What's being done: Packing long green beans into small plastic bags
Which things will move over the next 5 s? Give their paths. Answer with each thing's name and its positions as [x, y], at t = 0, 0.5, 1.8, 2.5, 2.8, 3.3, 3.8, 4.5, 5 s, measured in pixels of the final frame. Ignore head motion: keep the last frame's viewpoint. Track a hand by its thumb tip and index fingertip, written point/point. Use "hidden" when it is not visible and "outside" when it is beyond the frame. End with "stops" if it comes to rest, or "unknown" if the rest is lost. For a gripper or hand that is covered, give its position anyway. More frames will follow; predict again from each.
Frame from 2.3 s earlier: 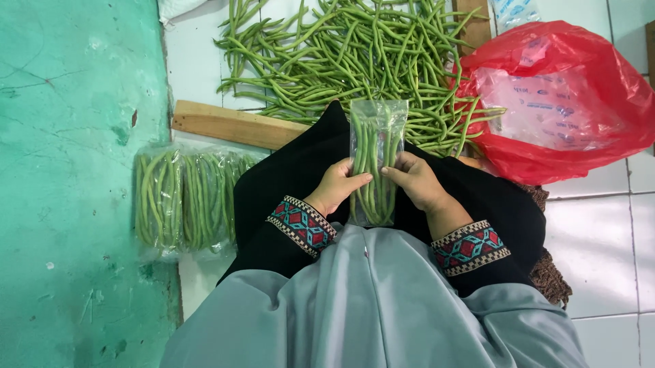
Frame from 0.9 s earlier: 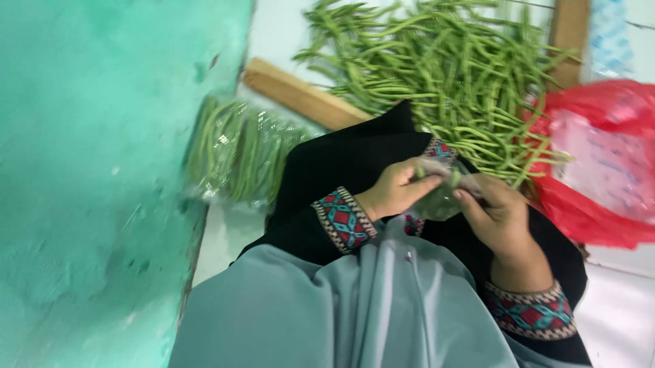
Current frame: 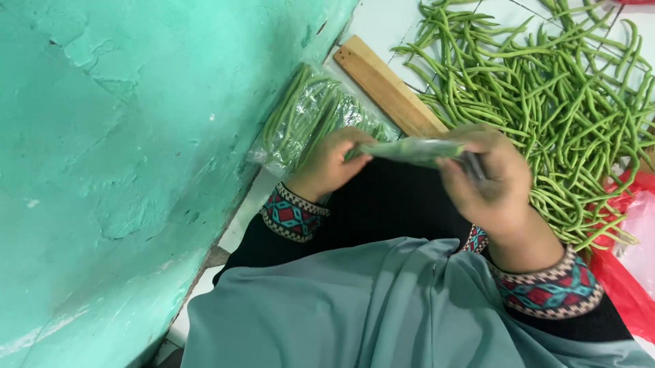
clear bag filled with green beans: [414, 151] [341, 143] [331, 153] [335, 155] [333, 153] [333, 158] [330, 154] [384, 149] [370, 142]
short wooden plank: [391, 90] [391, 90] [391, 90] [387, 95] [386, 98] [372, 113] [368, 112] [375, 110] [375, 110]
left hand: [369, 157]/[373, 145] [328, 115]/[339, 111] [313, 190]/[294, 193] [315, 188]/[293, 192] [316, 189]/[289, 190] [312, 194]/[314, 193] [311, 193]/[309, 210] [425, 173]/[423, 158] [375, 182]/[360, 158]
right hand: [443, 161]/[459, 150] [330, 181]/[330, 177] [346, 117]/[353, 106] [410, 141]/[425, 123] [410, 156]/[435, 121] [408, 163]/[417, 137] [404, 156]/[412, 142] [586, 244]/[594, 236] [464, 167]/[463, 155]

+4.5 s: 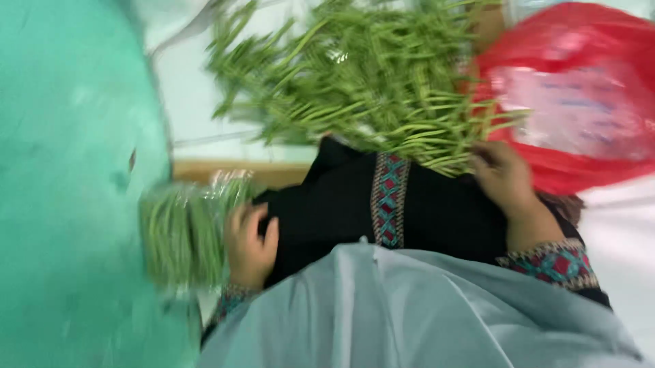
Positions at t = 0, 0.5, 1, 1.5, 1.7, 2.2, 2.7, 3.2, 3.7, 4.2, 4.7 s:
clear bag filled with green beans: [220, 233] [227, 221] [237, 226] [233, 238] [243, 233] [231, 229] stops
small clear plastic bag: hidden hidden hidden hidden hidden hidden hidden [514, 93] [549, 88] outside [516, 228]
left hand: [274, 221]/[265, 209] [246, 255]/[224, 241] [193, 298]/[174, 307] [198, 318]/[177, 327] [199, 321]/[175, 331] [285, 232]/[270, 203] [502, 134]/[508, 112] [509, 91]/[501, 80] [548, 82]/[562, 73] outside [505, 219]/[515, 207]
right hand: [472, 159]/[473, 146] [315, 181]/[308, 171] [211, 164]/[230, 159] [195, 201]/[216, 180] [221, 193]/[228, 171] [291, 193]/[279, 184] [546, 112]/[551, 97] [517, 110]/[522, 93] [552, 91]/[561, 75] outside [516, 221]/[534, 189]

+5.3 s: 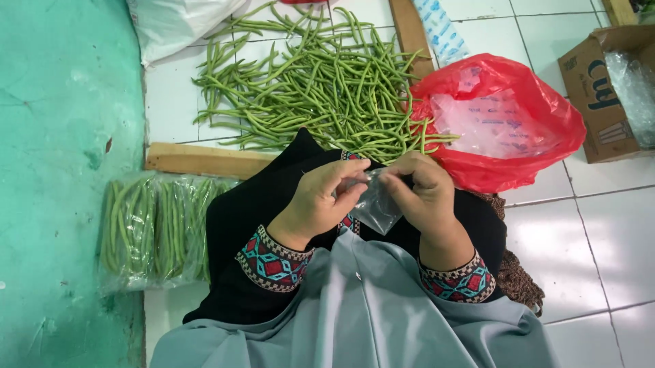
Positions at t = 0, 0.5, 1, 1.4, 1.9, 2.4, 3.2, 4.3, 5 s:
small clear plastic bag: [374, 200] [376, 181] [350, 176] [344, 171] [332, 172] [333, 176] [336, 182] [314, 177] [327, 138]
left hand: [368, 184]/[370, 165] [313, 170]/[312, 168] [380, 231]/[393, 222] [291, 166]/[299, 149] [331, 183]/[337, 168] [317, 179]/[319, 175] [320, 183]/[322, 179] [261, 166]/[266, 151] [347, 157]/[345, 146]
right hand: [378, 177]/[383, 173] [462, 148]/[460, 150] [423, 163]/[420, 169] [421, 165]/[417, 169] [401, 172]/[402, 176] [395, 178]/[396, 180] [377, 191]/[386, 189] [380, 189]/[374, 175] [381, 148]/[374, 134]

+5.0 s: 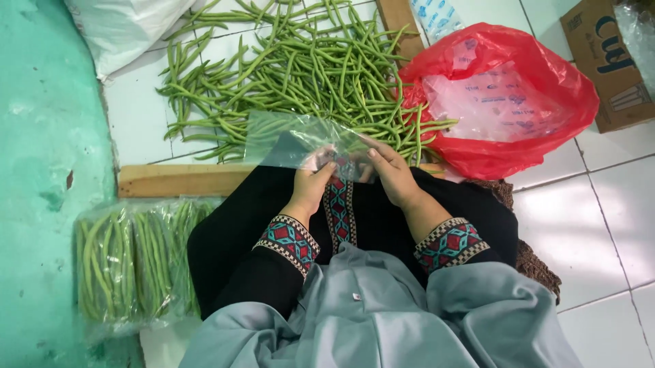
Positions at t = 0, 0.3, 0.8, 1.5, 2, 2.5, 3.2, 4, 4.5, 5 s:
small clear plastic bag: [310, 144] [310, 137] [312, 138] [301, 136] [325, 164] [327, 175] [322, 187] [305, 194] [291, 134] [288, 130]
curved green bean: [428, 125] [428, 125] [429, 122] [442, 129] [396, 190] [342, 189] [316, 201] [291, 193] [277, 147] [277, 137]
left hand: [334, 161]/[332, 149] [320, 152]/[313, 137] [320, 150]/[308, 132] [290, 153]/[276, 138] [319, 181]/[300, 158] [326, 187]/[307, 161] [340, 196]/[336, 182] [286, 187]/[299, 163] [273, 143]/[274, 122] [275, 137]/[278, 128]
right hand: [370, 151]/[361, 135] [374, 141]/[369, 129] [414, 127]/[420, 117] [444, 127]/[461, 121] [406, 189]/[425, 172] [366, 193]/[377, 176] [356, 204]/[358, 192] [327, 241]/[322, 210] [427, 120]/[424, 122] [451, 129]/[450, 120]

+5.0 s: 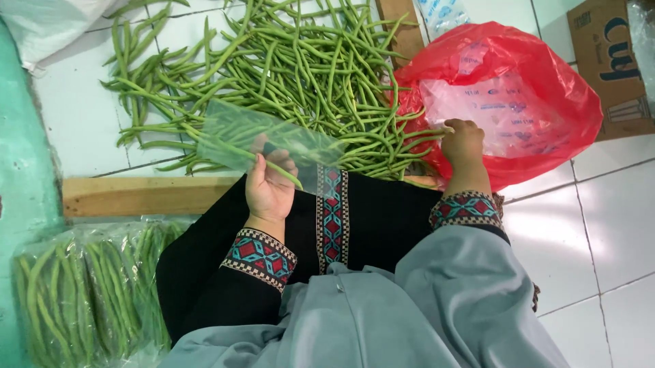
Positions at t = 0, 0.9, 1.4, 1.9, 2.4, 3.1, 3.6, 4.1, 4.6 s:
small clear plastic bag: [271, 146] [269, 166] [267, 210] [259, 205] [265, 210] [291, 220] [303, 235] [296, 233] [311, 244]
curved green bean: [258, 159] [256, 180] [249, 227] [247, 225] [252, 228] [275, 239] [296, 239] [285, 235] [299, 255]
long green bean: [407, 136] [407, 140] [426, 164] [544, 271] [502, 279] [374, 247] [307, 256] [293, 237] [302, 249]
left hand: [256, 155]/[259, 144] [252, 175]/[255, 155] [234, 224]/[239, 192] [233, 221]/[236, 191] [241, 224]/[244, 194] [278, 234]/[280, 211] [302, 237]/[305, 207] [309, 237]/[313, 207] [305, 253]/[309, 224]
right hand: [447, 133]/[446, 124] [445, 148]/[447, 141] [464, 175]/[473, 165] outside [624, 325]/[607, 301] [438, 281]/[450, 270] [369, 284]/[370, 279] [357, 280]/[362, 274] [383, 283]/[452, 247]

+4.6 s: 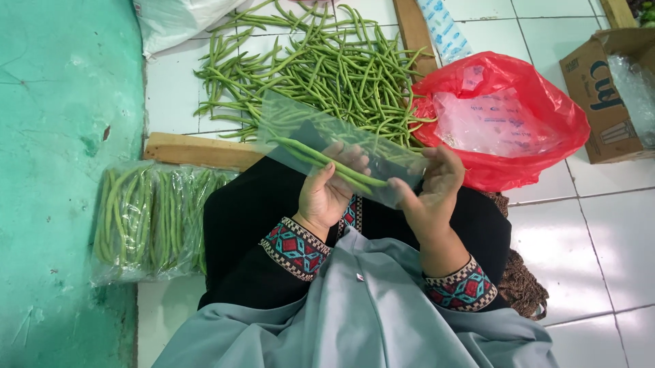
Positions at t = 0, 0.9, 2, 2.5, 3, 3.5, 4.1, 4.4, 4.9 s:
small clear plastic bag: [340, 149] [325, 139] [370, 136] [310, 129] [290, 133] [313, 146] [302, 143] [303, 143] [311, 143]
curved green bean: [327, 168] [314, 154] [359, 147] [304, 146] [286, 151] [312, 162] [299, 156] [299, 157] [306, 159]
long green bean: [331, 163] [318, 148] [362, 142] [306, 140] [286, 144] [308, 154] [295, 149] [295, 150] [304, 150]
arched green bean: hidden hidden [417, 148] [416, 134] [382, 136] [331, 150] [329, 153] [334, 154] [344, 143]
left hand: [333, 164]/[339, 144] [310, 141]/[316, 129] [359, 135]/[363, 128] [296, 133]/[299, 119] [276, 137]/[280, 122] [307, 147]/[319, 137] [292, 142]/[296, 132] [293, 143]/[298, 132] [303, 142]/[309, 131]
right hand: [391, 179]/[444, 147] [435, 152]/[441, 144] [429, 154]/[432, 152] [437, 152]/[439, 141] [420, 160]/[420, 147] [363, 181]/[366, 158] [376, 194]/[375, 185] [372, 185]/[380, 164] [382, 173]/[387, 162]

